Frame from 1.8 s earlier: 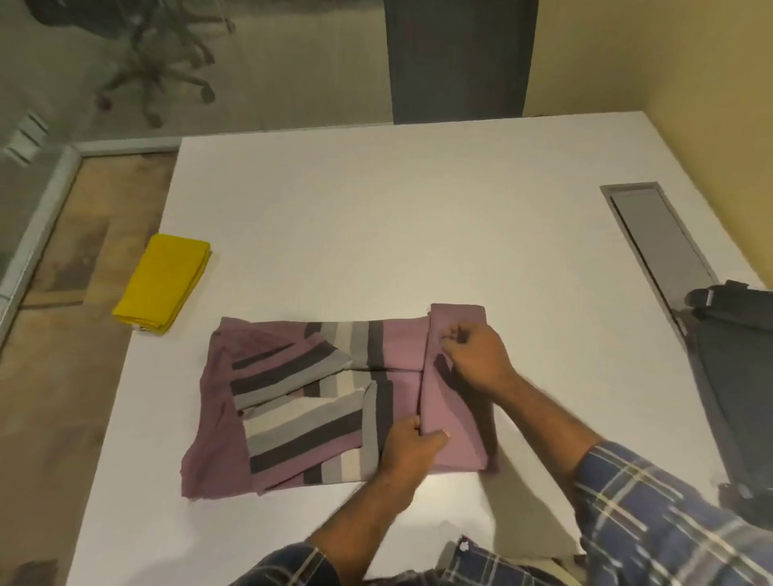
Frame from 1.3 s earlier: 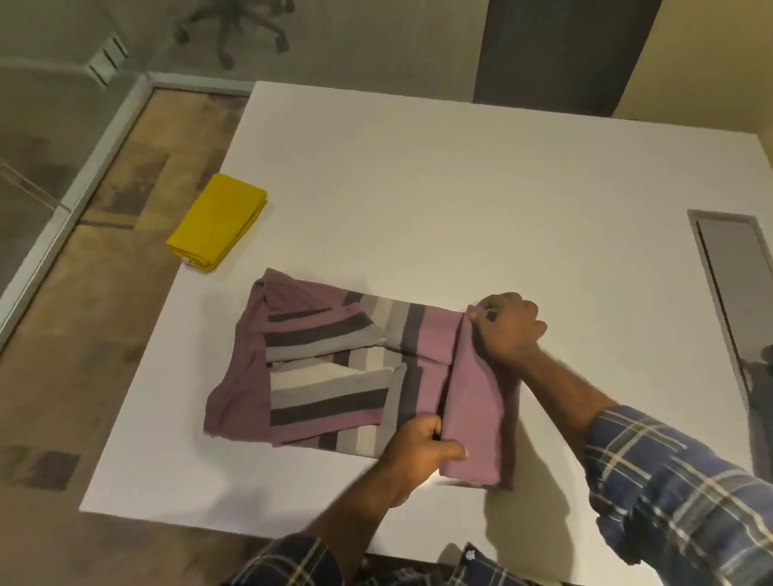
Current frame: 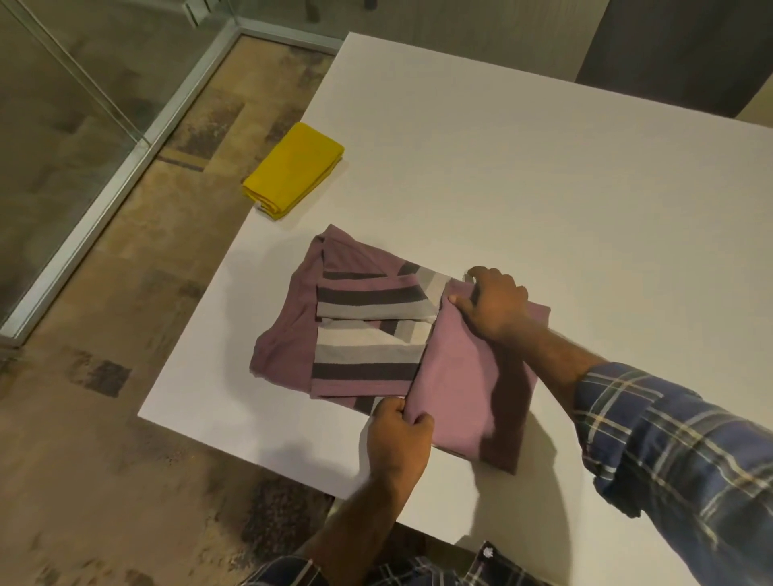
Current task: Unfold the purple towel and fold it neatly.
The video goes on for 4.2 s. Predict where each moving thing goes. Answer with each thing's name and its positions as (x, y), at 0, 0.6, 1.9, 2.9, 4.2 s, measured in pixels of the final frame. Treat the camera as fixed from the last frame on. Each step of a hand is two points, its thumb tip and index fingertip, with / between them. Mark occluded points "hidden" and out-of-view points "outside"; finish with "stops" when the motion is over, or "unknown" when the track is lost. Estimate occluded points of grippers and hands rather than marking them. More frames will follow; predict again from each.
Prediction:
purple striped T-shirt (purple towel): (401, 350) (447, 344) (441, 380) (472, 315) (467, 310)
left hand: (426, 410)/(413, 407) (415, 378)/(405, 360) (340, 440)/(331, 447) (398, 281)/(398, 276) (409, 285)/(388, 291)
right hand: (452, 293)/(470, 280) (527, 333)/(536, 350) (484, 490)/(512, 487) (555, 367)/(557, 368) (531, 337)/(528, 360)

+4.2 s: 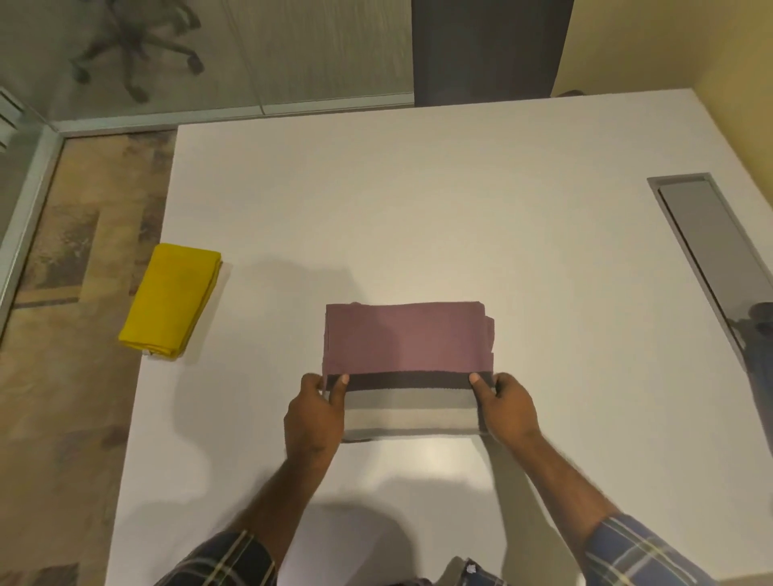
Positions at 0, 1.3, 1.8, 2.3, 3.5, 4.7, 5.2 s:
purple striped T-shirt (purple towel): (409, 370) (348, 412) (376, 455) (387, 445) (399, 447) (405, 454) (404, 459)
left hand: (344, 372)/(326, 383) (433, 485)/(381, 485) (496, 509)/(465, 472) (381, 467)/(380, 454) (332, 381)/(341, 387) (317, 443)/(301, 436) (336, 449)/(322, 464)
right hand: (476, 369)/(483, 392) (397, 384)/(334, 391) unknown

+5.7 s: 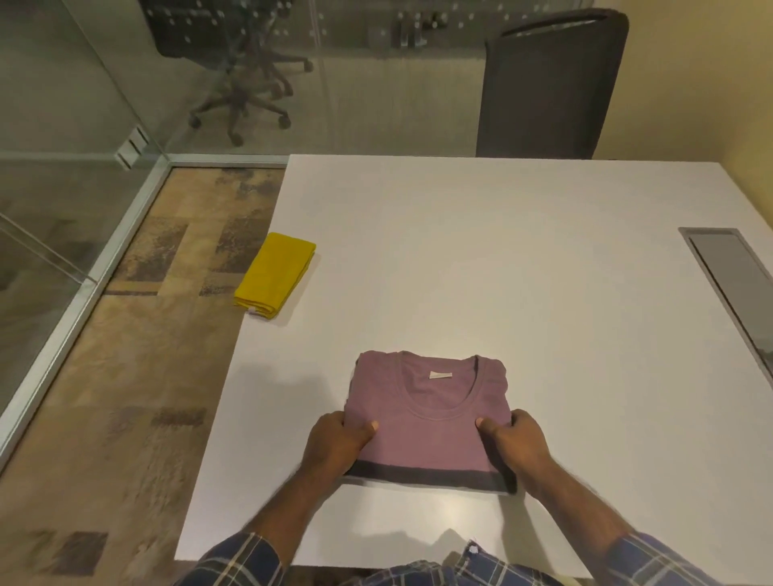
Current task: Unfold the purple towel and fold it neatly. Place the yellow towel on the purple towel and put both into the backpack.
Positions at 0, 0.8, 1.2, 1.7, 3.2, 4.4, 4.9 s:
purple striped T-shirt (purple towel): (429, 422) (409, 397) (409, 397) (409, 397) (416, 395) (296, 426) (284, 451)
folded yellow towel: (275, 274) (275, 274) (275, 268) (279, 269) (427, 401) (293, 442) (283, 465)
left hand: (374, 417)/(361, 423) (318, 319)/(300, 301) (297, 307)/(270, 281) (279, 294)/(269, 290) (376, 388)/(335, 373) (257, 444)/(232, 406) (244, 473)/(226, 445)
right hand: (479, 417)/(494, 424) (406, 387)/(421, 352) (403, 391)/(429, 351) (400, 389)/(425, 350) (461, 403)/(510, 394) (330, 454)/(349, 413) (319, 474)/(350, 429)

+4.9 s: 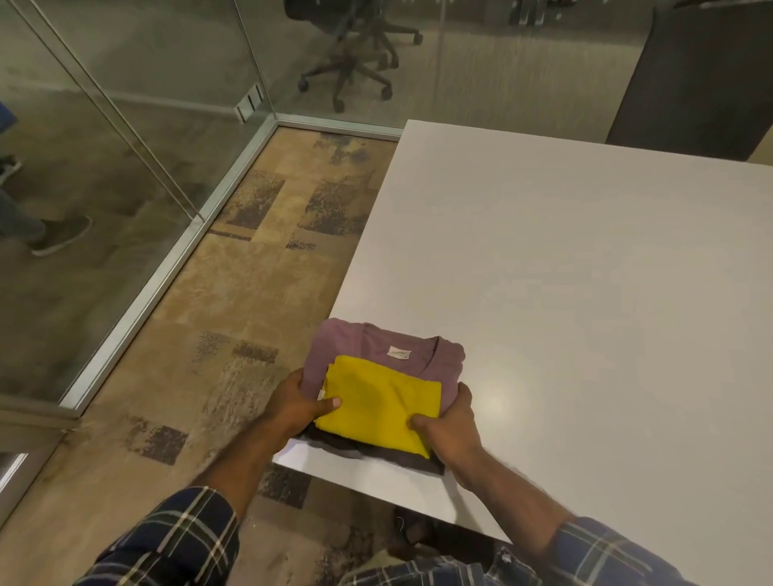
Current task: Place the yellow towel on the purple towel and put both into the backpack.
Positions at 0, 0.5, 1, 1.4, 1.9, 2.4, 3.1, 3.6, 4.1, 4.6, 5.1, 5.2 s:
black and grey backpack: hidden hidden hidden outside outside outside outside outside outside (727, 241) (615, 234) (614, 255)
left hand: (344, 403)/(326, 376) (351, 401)/(315, 369) (349, 388)/(317, 352) (448, 338)/(430, 301) (758, 297)/(754, 246) outside outside outside outside outside (630, 195)/(646, 169) (623, 228)/(641, 209)
right hand: (411, 422)/(442, 390) (408, 417)/(447, 398) (437, 403)/(462, 396) (535, 370)/(551, 357) outside outside unknown

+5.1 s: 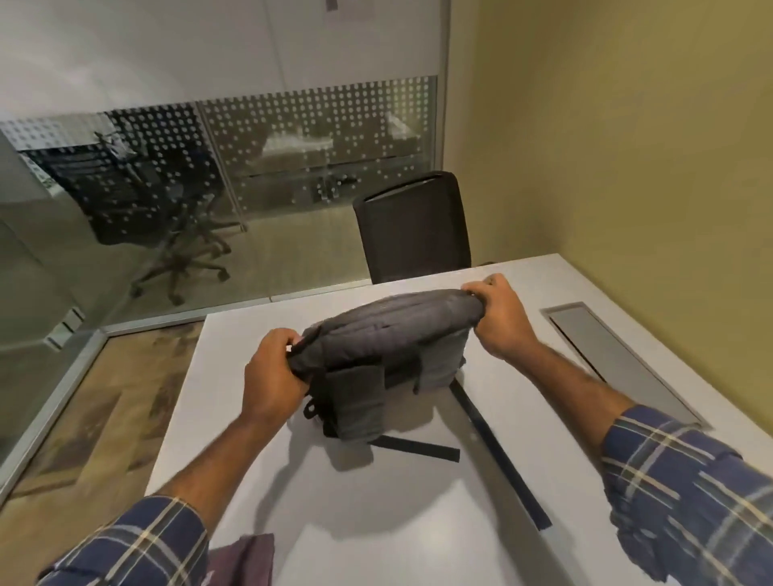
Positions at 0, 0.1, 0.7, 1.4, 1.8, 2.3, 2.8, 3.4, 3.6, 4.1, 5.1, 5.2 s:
black and grey backpack: (386, 356) (394, 373) (400, 436) (405, 462) (403, 473) (398, 478) (399, 478) (399, 471) (400, 470) (406, 468) (412, 465) (414, 466)
left hand: (308, 365)/(303, 348) (315, 390)/(312, 376) (345, 527)/(354, 490) (356, 579)/(362, 563) (382, 512)/(378, 510) (493, 505)/(448, 446) (469, 499)/(463, 486) (469, 486)/(464, 479) (471, 486)/(465, 477) (477, 489)/(469, 479) (505, 552)/(494, 578) (501, 557)/(496, 581)
right hand: (474, 313)/(459, 294) (478, 335)/(467, 314) (529, 503)/(508, 476) (520, 547)/(503, 523) (531, 523)/(523, 487) (510, 437)/(504, 420) (506, 427)/(513, 437) (531, 496)/(535, 513) (531, 520)/(540, 542) (505, 581)/outside (502, 513)/(521, 533) (503, 516)/(521, 534)

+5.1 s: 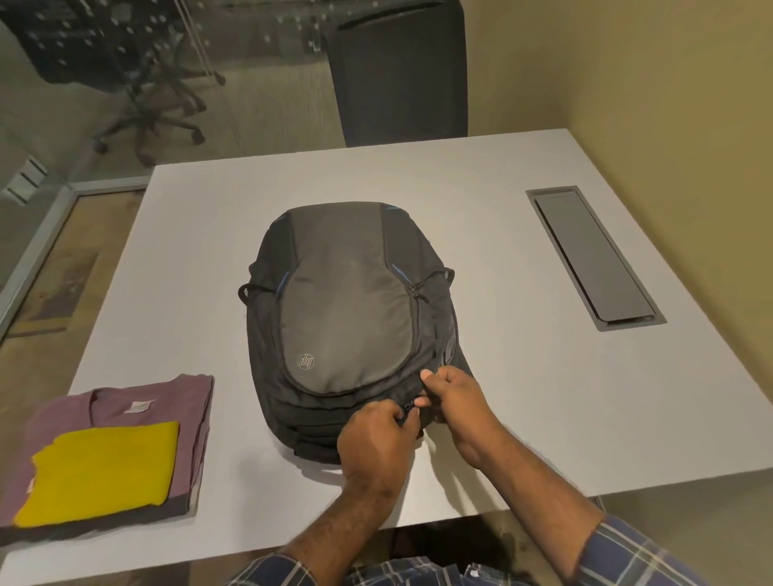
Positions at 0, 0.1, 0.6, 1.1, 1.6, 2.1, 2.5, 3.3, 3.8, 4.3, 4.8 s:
left hand: (417, 403)/(403, 422) (413, 406)/(404, 424) (381, 422)/(374, 440) (328, 428)/(324, 439) (309, 418)/(306, 414) (271, 397)/(271, 395) (252, 352)/(250, 353) (254, 325)/(261, 324) (266, 364)/(275, 372) (214, 414)/(213, 411) (93, 463)/(85, 451)
right hand: (422, 372)/(436, 388) (424, 373)/(435, 389) (433, 368)/(439, 381) (448, 353)/(450, 366) (406, 373)/(394, 387) (360, 385)/(358, 392) (367, 388)/(363, 403) (371, 403)/(374, 414) (381, 396)/(375, 410) (374, 402)/(374, 424) (267, 430)/(262, 441)

